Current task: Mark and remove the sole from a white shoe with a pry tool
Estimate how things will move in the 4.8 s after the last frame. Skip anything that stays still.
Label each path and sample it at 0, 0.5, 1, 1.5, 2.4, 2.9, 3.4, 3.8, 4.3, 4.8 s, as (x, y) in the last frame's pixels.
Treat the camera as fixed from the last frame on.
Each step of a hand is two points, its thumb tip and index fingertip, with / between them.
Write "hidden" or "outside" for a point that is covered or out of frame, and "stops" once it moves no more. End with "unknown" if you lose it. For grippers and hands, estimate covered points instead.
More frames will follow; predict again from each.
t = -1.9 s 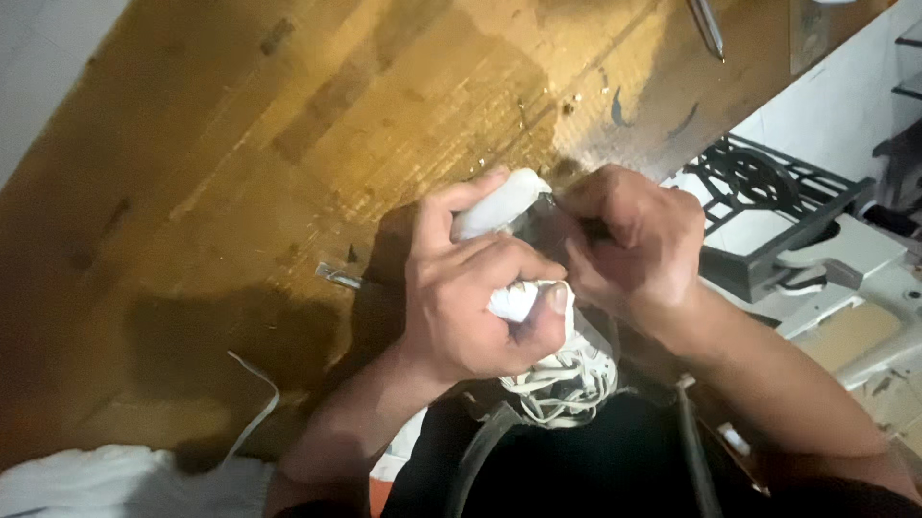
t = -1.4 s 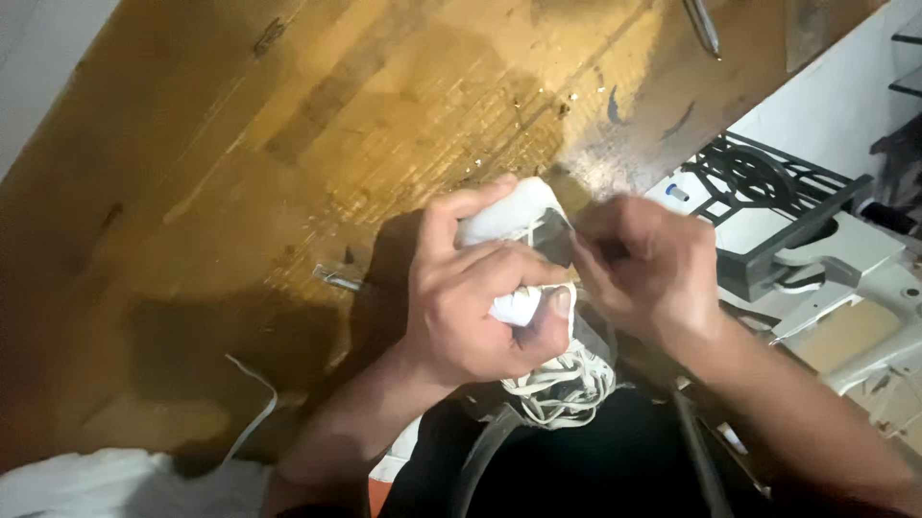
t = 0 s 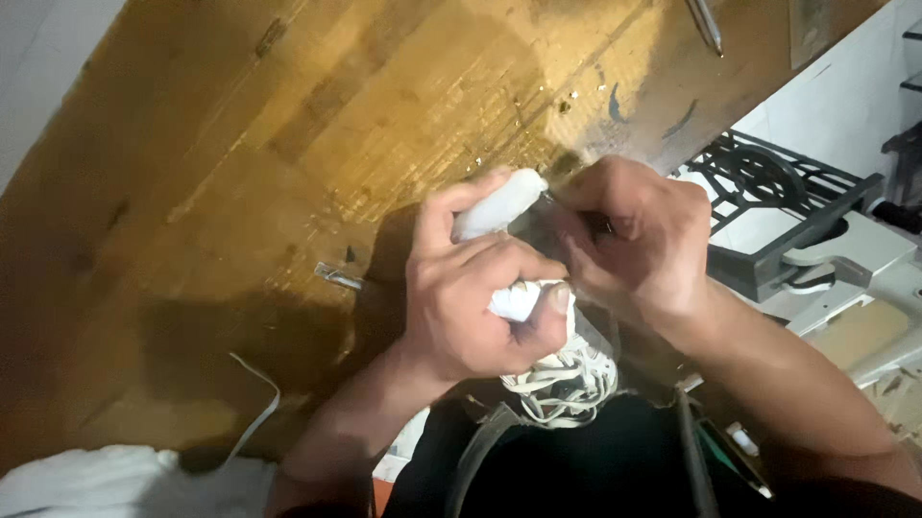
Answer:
white chunky sneaker: (545, 305) (545, 303) (544, 304) (557, 301) (580, 315) (550, 325) (555, 328) (572, 338) (568, 357) (588, 340)
small black sandpaper piece: (568, 209) (596, 243) (593, 242) (597, 204) (604, 145) stops
left hand: (555, 286)/(555, 281) (556, 277)/(560, 273) (555, 286)/(560, 281) (563, 285)/(567, 276) (576, 290)/(562, 287) (549, 299)/(553, 285) (556, 298)/(557, 291) (565, 303)/(561, 293) (559, 302)/(555, 291) (576, 288)/(563, 283)
right hand: (565, 207)/(574, 224) (555, 230)/(597, 254) (570, 221)/(589, 243) (616, 242)/(628, 251) (575, 265)/(583, 238) (539, 202)/(583, 224) (596, 233)/(608, 243) (572, 245)/(587, 234) (574, 224)/(596, 243) (675, 219)/(643, 222)

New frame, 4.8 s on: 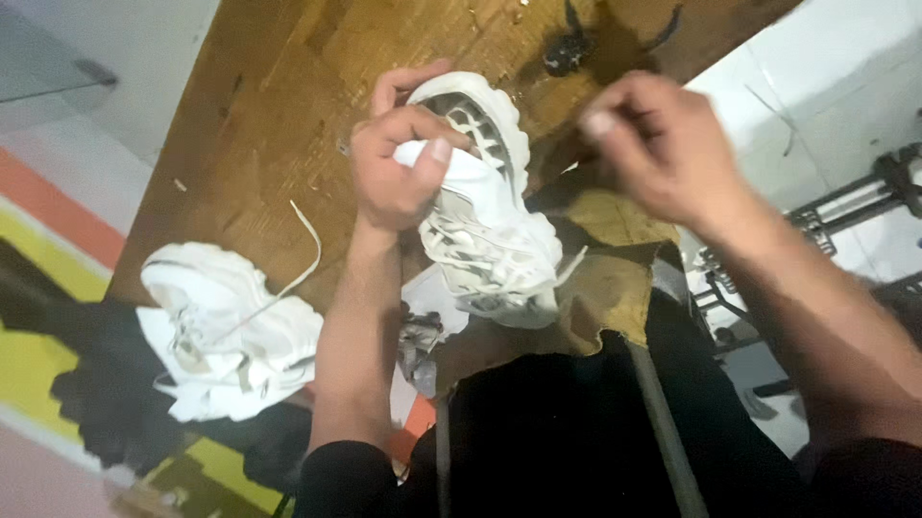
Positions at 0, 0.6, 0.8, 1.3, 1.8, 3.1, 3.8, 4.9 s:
white chunky sneaker: (478, 204) (518, 220) (522, 224) (508, 235) (476, 231) (457, 209) (493, 229) (473, 211)
left hand: (449, 136)/(464, 148) (488, 148)/(496, 154) (498, 153)/(504, 159) (390, 143)/(393, 122) (431, 127)/(424, 112) (413, 90)/(421, 93) (535, 274)/(441, 139) (571, 204)/(559, 141)
right hand: (602, 111)/(591, 125) (542, 165)/(535, 174) (613, 58)/(597, 91) (521, 102)/(492, 72) (456, 98)/(462, 99) (444, 84)/(479, 73) (502, 127)/(495, 98) (605, 139)/(586, 116)

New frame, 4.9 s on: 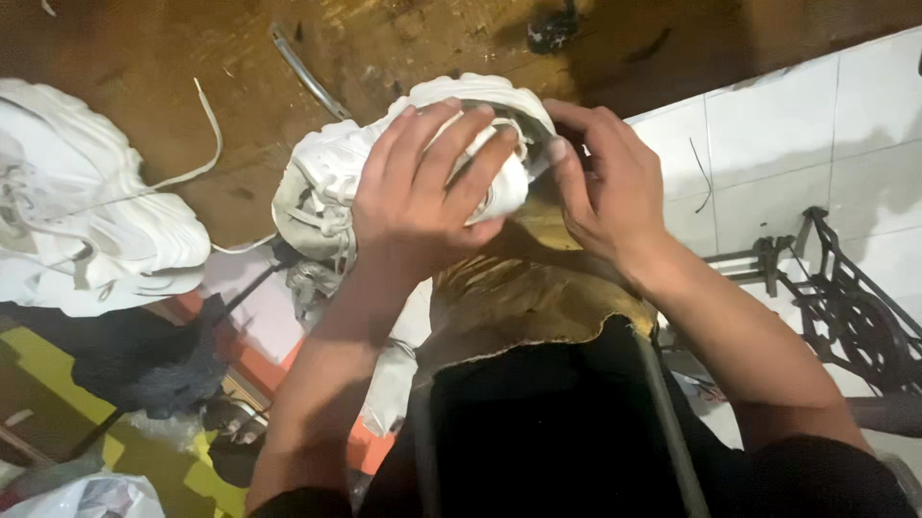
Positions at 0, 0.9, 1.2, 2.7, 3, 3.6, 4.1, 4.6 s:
white chunky sneaker: (403, 170) (381, 162) (390, 166) (419, 171) (420, 195) outside (251, 517) hidden
left hand: (505, 196)/(512, 127) (412, 242)/(427, 170) (439, 220)/(418, 166) (463, 213)/(461, 77) (454, 239)/(432, 140) outside outside unknown
right hand: (555, 143)/(546, 112) (523, 83)/(566, 112) (542, 123)/(531, 106) (548, 202)/(541, 100) (531, 236)/(506, 130) outside (489, 350)/outside outside

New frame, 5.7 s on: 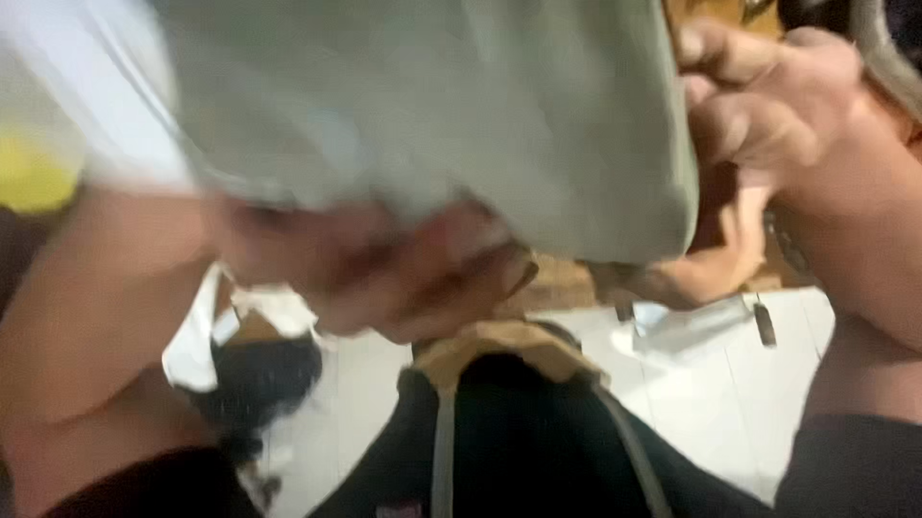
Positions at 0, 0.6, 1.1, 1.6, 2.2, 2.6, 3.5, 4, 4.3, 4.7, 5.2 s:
white chunky sneaker: (389, 108) (432, 66) (717, 271) (674, 477) outside outside outside (602, 479) (588, 437) (616, 442) (761, 415)
left hand: (524, 233)/(501, 272) (539, 158)/(511, 186) (629, 336)/(681, 220) (689, 449)/(673, 443) (624, 511)/outside outside/(590, 517) (649, 490)/(615, 468) (452, 245)/(435, 234) (499, 233)/(511, 219) (611, 266)/(600, 246) (555, 224)/(550, 215)
right hand: (671, 221)/(698, 39) (594, 169)/(601, 135) (697, 371)/(758, 238) (728, 449)/(697, 436) (644, 510)/outside (664, 516)/outside (691, 497)/(675, 493) (667, 472)/(640, 448) (660, 447)/(628, 420) (683, 465)/(653, 434) (806, 448)/(746, 395)

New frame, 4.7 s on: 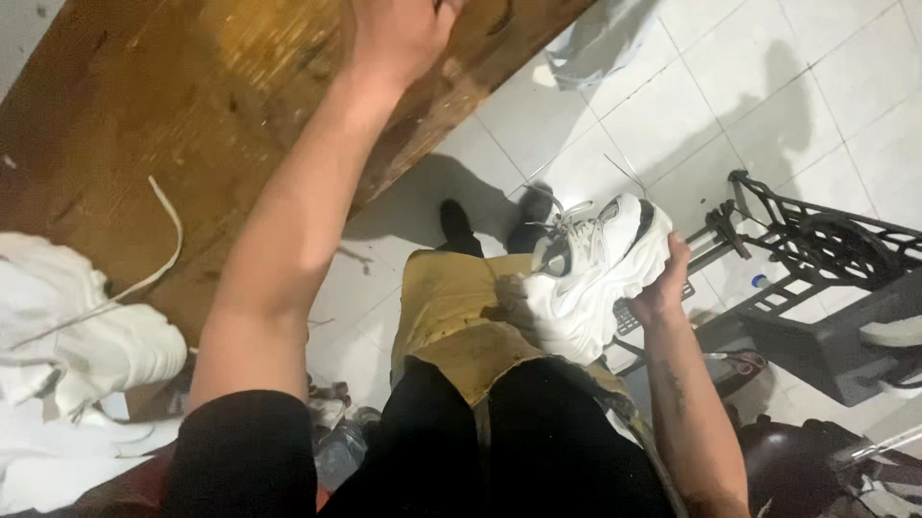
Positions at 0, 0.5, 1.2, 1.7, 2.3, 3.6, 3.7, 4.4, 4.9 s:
white chunky sneaker: (594, 276) (732, 185) (267, 71) (202, 57) (229, 54) stops
white chunky sneaker: (72, 319) (72, 319) (72, 319) (72, 319) (56, 306) (162, 360) (185, 344) (165, 363) (178, 356)
slim metal utility knife: hidden hidden hidden (153, 191) (175, 197) stops
left hand: (481, 31)/(449, 6) (355, 19)/(340, 5) (242, 315)/(228, 301) (186, 249)/(114, 226) (58, 349)/(30, 335) outside (31, 394)/outside (78, 490)/(39, 475) (115, 517)/(83, 508)
right hand: (673, 233)/(628, 209) (827, 148)/(730, 114) outside outside (394, 71)/(379, 55) (40, 254)/(20, 245) (82, 223)/(45, 241) (87, 253)/(50, 199) (186, 257)/(89, 220)

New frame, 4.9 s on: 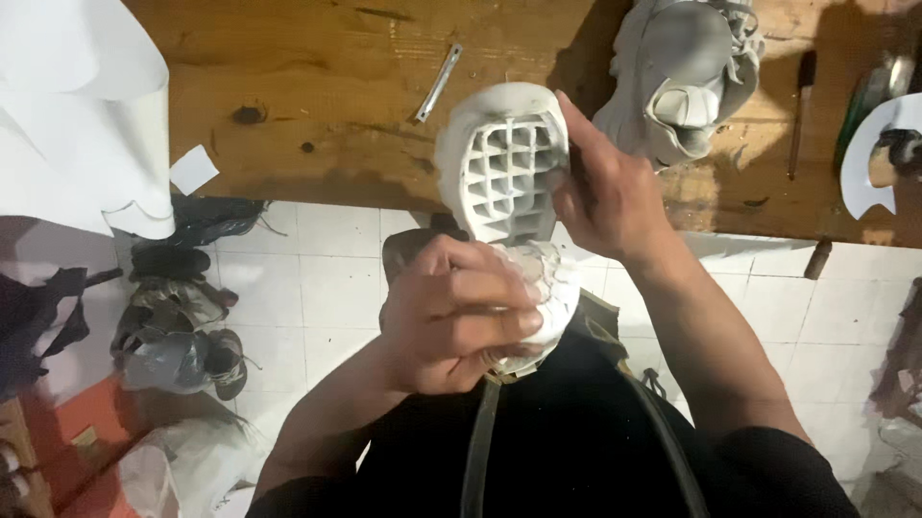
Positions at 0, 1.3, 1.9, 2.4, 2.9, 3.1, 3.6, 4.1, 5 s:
white chunky sneaker: (511, 237) (506, 210) (528, 198) (522, 206) (497, 201) (478, 197) (458, 196) (463, 189) (466, 161)
small black sandpaper piece: hidden hidden hidden hidden hidden (694, 263) (515, 142) (466, 100) (484, 67)
left hand: (524, 344)/(530, 322) (503, 249)/(493, 225) (479, 159)/(492, 173) (487, 183)/(493, 195) (454, 189)/(477, 180) (421, 170)/(434, 128) (417, 159)/(433, 133) (441, 120)/(448, 156) (452, 92)/(464, 131)
right hand: (564, 176)/(559, 100) (497, 149)/(483, 100) (691, 237)/(688, 220) (847, 162)/(839, 167) unknown

